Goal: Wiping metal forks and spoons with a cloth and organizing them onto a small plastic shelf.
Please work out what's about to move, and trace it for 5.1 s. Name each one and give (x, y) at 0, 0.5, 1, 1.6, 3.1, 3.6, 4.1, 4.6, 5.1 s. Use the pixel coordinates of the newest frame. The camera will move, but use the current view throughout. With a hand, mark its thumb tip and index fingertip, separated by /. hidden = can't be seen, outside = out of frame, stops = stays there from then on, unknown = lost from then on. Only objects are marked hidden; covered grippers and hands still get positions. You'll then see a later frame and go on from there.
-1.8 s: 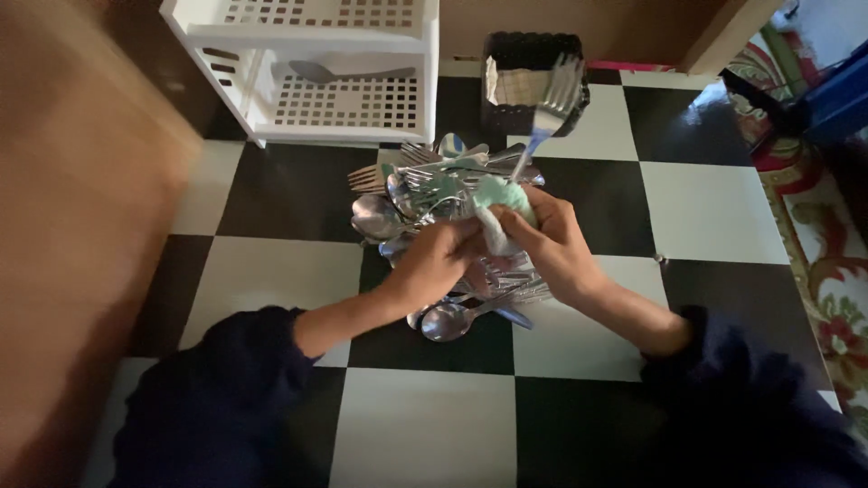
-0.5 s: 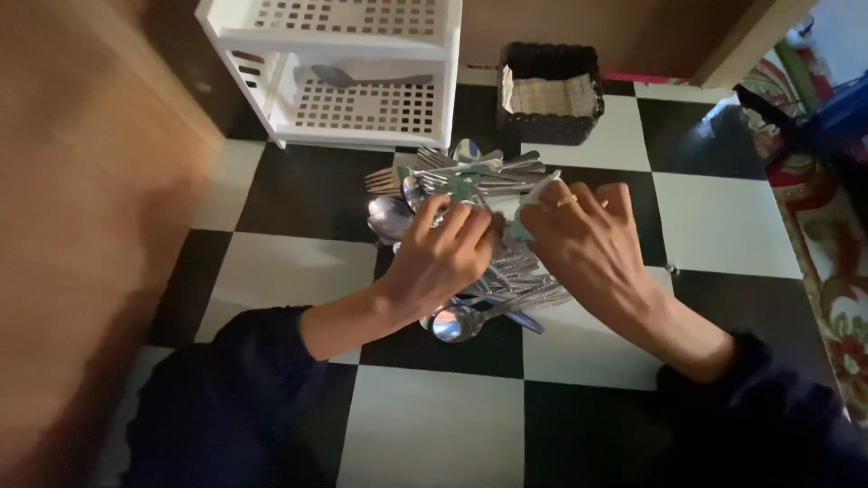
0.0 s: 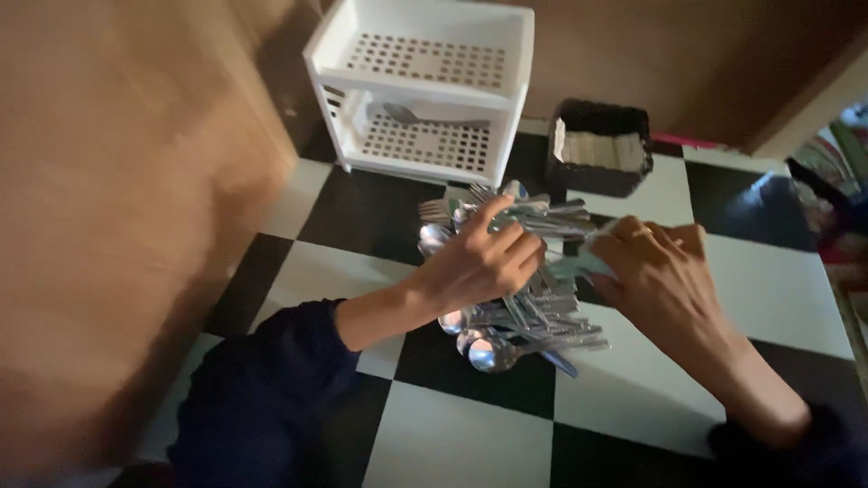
white and green cloth: (580, 259) (606, 262) (599, 265) (594, 267) (611, 255) (618, 246) (633, 238) (606, 211) (575, 230)
metal fork: (545, 240) (512, 183) (443, 11) (421, 36) hidden hidden hidden hidden hidden
metal fork: hidden hidden hidden hidden hidden (538, 226) (543, 223) (565, 256) (563, 255)
left hand: (523, 250)/(517, 253) (497, 163)/(506, 169) (429, 2)/(439, 6) (428, 19)/(429, 30) (537, 169)/(529, 160) (525, 256)/(534, 242) (536, 233)/(543, 224) (559, 261)/(564, 259) (557, 263)/(557, 256)
right hand: (594, 283)/(594, 250) (610, 272)/(614, 242) (601, 274)/(601, 246) (601, 273)/(605, 247) (612, 267)/(622, 241) (613, 255)/(627, 232) (627, 244)/(643, 224) (615, 236)/(610, 203) (585, 261)/(588, 257)

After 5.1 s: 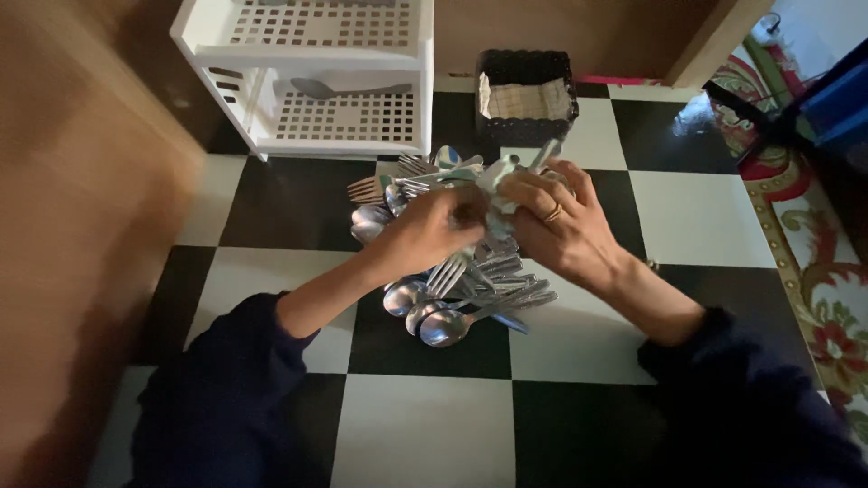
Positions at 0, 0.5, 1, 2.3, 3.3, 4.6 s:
white and green cloth: (499, 192) (518, 205) (485, 272) (538, 175) (508, 170) (528, 187)
metal fork: (494, 220) (499, 162) (462, 186) (492, 234) (482, 227) (494, 224)
left hand: (488, 228)/(487, 221) (487, 193)/(499, 193) (462, 168)/(473, 193) (493, 246)/(479, 251) (482, 227)/(478, 227) (491, 238)/(481, 236)
right hand: (515, 221)/(514, 218) (517, 214)/(518, 209) (494, 285)/(483, 270) (541, 182)/(542, 166) (523, 201)/(498, 174) (512, 193)/(514, 190)

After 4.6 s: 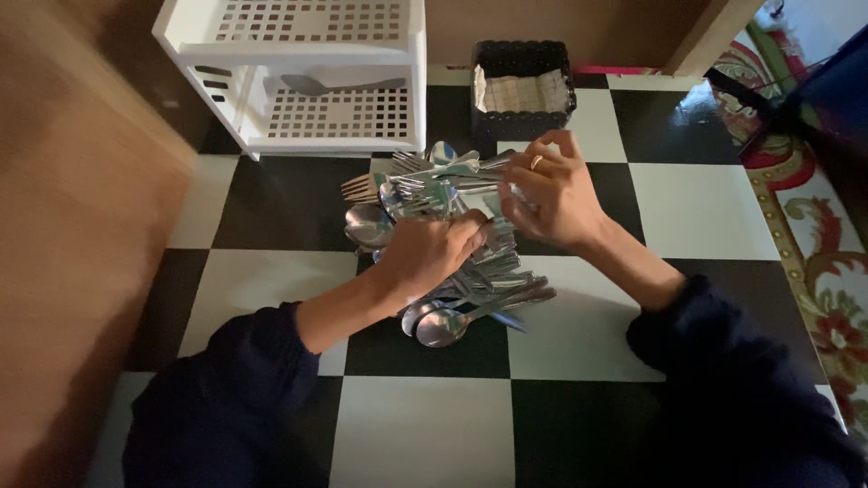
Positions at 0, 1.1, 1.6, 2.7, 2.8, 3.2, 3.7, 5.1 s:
white and green cloth: (522, 183) (511, 193) (490, 221) (563, 182) (560, 189) (548, 187) (462, 200) (542, 233)
metal fork: (488, 221) (498, 209) (473, 191) (491, 238) (486, 242) (478, 241) (465, 247) (484, 244)
left hand: (485, 235)/(475, 233) (491, 233)/(492, 265) (475, 199)/(487, 205) (492, 254)/(487, 255) (490, 253)/(489, 251) (488, 234)/(473, 263) (475, 236)/(474, 257) (504, 251)/(493, 263)
right hand: (506, 189)/(508, 187) (507, 178)/(492, 198) (480, 233)/(483, 218) (501, 206)/(507, 206) (503, 215)/(500, 211) (565, 172)/(574, 125) (484, 239)/(487, 217) (524, 163)/(514, 180)

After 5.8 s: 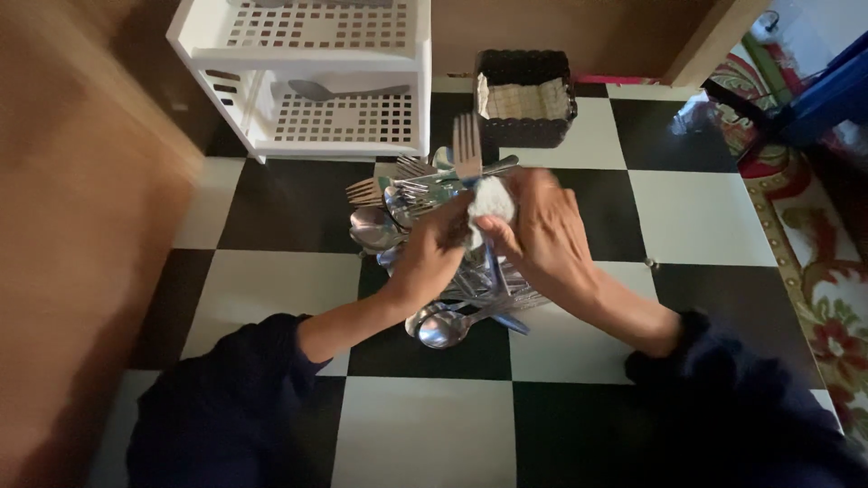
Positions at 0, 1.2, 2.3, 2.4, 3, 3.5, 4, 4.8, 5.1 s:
white and green cloth: (490, 207) (504, 235) (578, 258) (590, 251) (497, 200) (499, 219) (529, 174) (546, 166) (547, 165)
metal fork: (481, 214) (465, 177) (496, 224) (503, 218) (487, 284) (486, 262) (487, 268) (363, 53) outside
left hand: (471, 232)/(486, 198) (453, 175)/(459, 175) (482, 206)/(486, 210) (490, 209)/(496, 209) (497, 264)/(493, 277) (495, 266)/(488, 271) (496, 265)/(498, 266) (365, 50)/(402, 38) unknown
right hand: (485, 208)/(513, 176) (507, 229)/(504, 214) (591, 239)/(577, 215) (591, 234)/(579, 210) (518, 208)/(506, 186) (524, 207)/(503, 185) (544, 176)/(519, 154) (573, 148)/(558, 117) (572, 146)/(558, 117)

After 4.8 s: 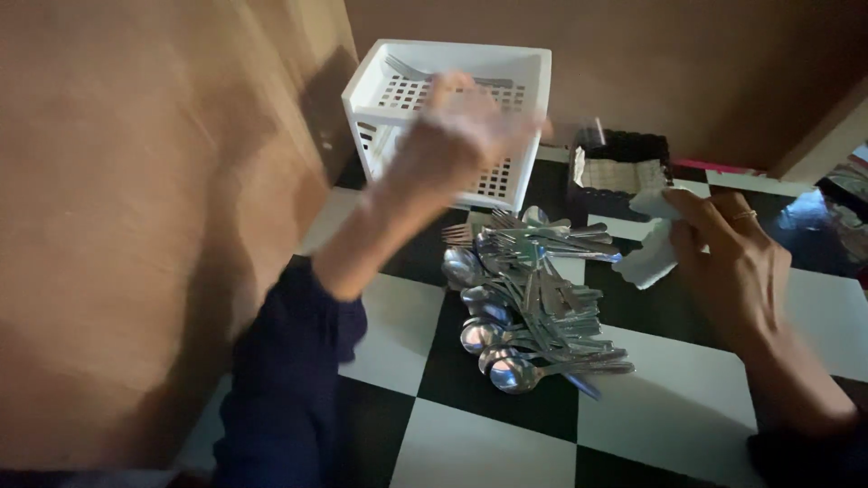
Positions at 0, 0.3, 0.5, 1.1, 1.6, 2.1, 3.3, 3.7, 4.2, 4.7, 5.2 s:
white and green cloth: (651, 241) (653, 241) (648, 244) (644, 243) (641, 248) (642, 249) (643, 271) (629, 286) (631, 280) (588, 255) (604, 298)
metal fork: (437, 76) (437, 76) (437, 76) (437, 76) (447, 90) (445, 84) (473, 85) stops
metal fork: (522, 129) (488, 77) (476, 58) (453, 76) (448, 80) (448, 80) (476, 83) stops
metal fork: hidden hidden hidden hidden hidden (567, 253) (567, 253) (573, 257) (574, 195) (555, 202) (572, 229)
right hand: (682, 229)/(669, 199) (681, 227)/(670, 199) (676, 228)/(666, 199) (677, 228)/(668, 199) (672, 232)/(666, 199) (674, 233)/(669, 199) (650, 246)/(669, 230) (626, 261)/(648, 250) (633, 247)/(651, 252) (585, 283)/(578, 251) (620, 294)/(601, 272)

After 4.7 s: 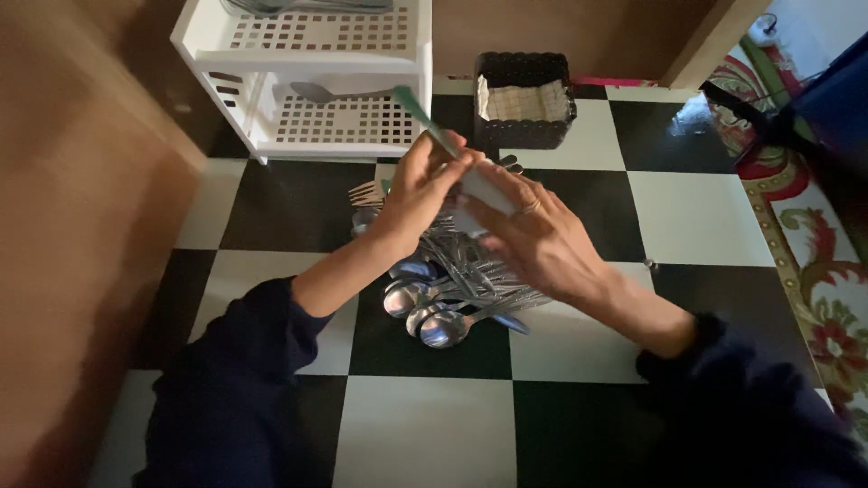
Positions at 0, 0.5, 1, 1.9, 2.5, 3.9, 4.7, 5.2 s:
white and green cloth: (483, 194) (508, 235) (534, 237) (468, 193) (476, 194) (474, 184) (484, 184) (499, 174)
metal fork: (442, 141) (465, 168) (482, 213) (451, 246) (444, 246) (448, 233) (465, 233) (485, 235)
left hand: (471, 163)/(469, 149) (454, 158)/(446, 141) (464, 214)/(469, 217) (468, 225)/(469, 233) (469, 226)/(471, 232) (461, 214)/(462, 221) (473, 227)/(472, 219) (487, 246)/(492, 265)
right hand: (484, 224)/(472, 192) (521, 228)/(503, 209) (528, 219)/(528, 215) (488, 219)/(474, 187) (499, 212)/(480, 175) (493, 199)/(475, 163) (496, 191)/(504, 144) (520, 159)/(504, 159)

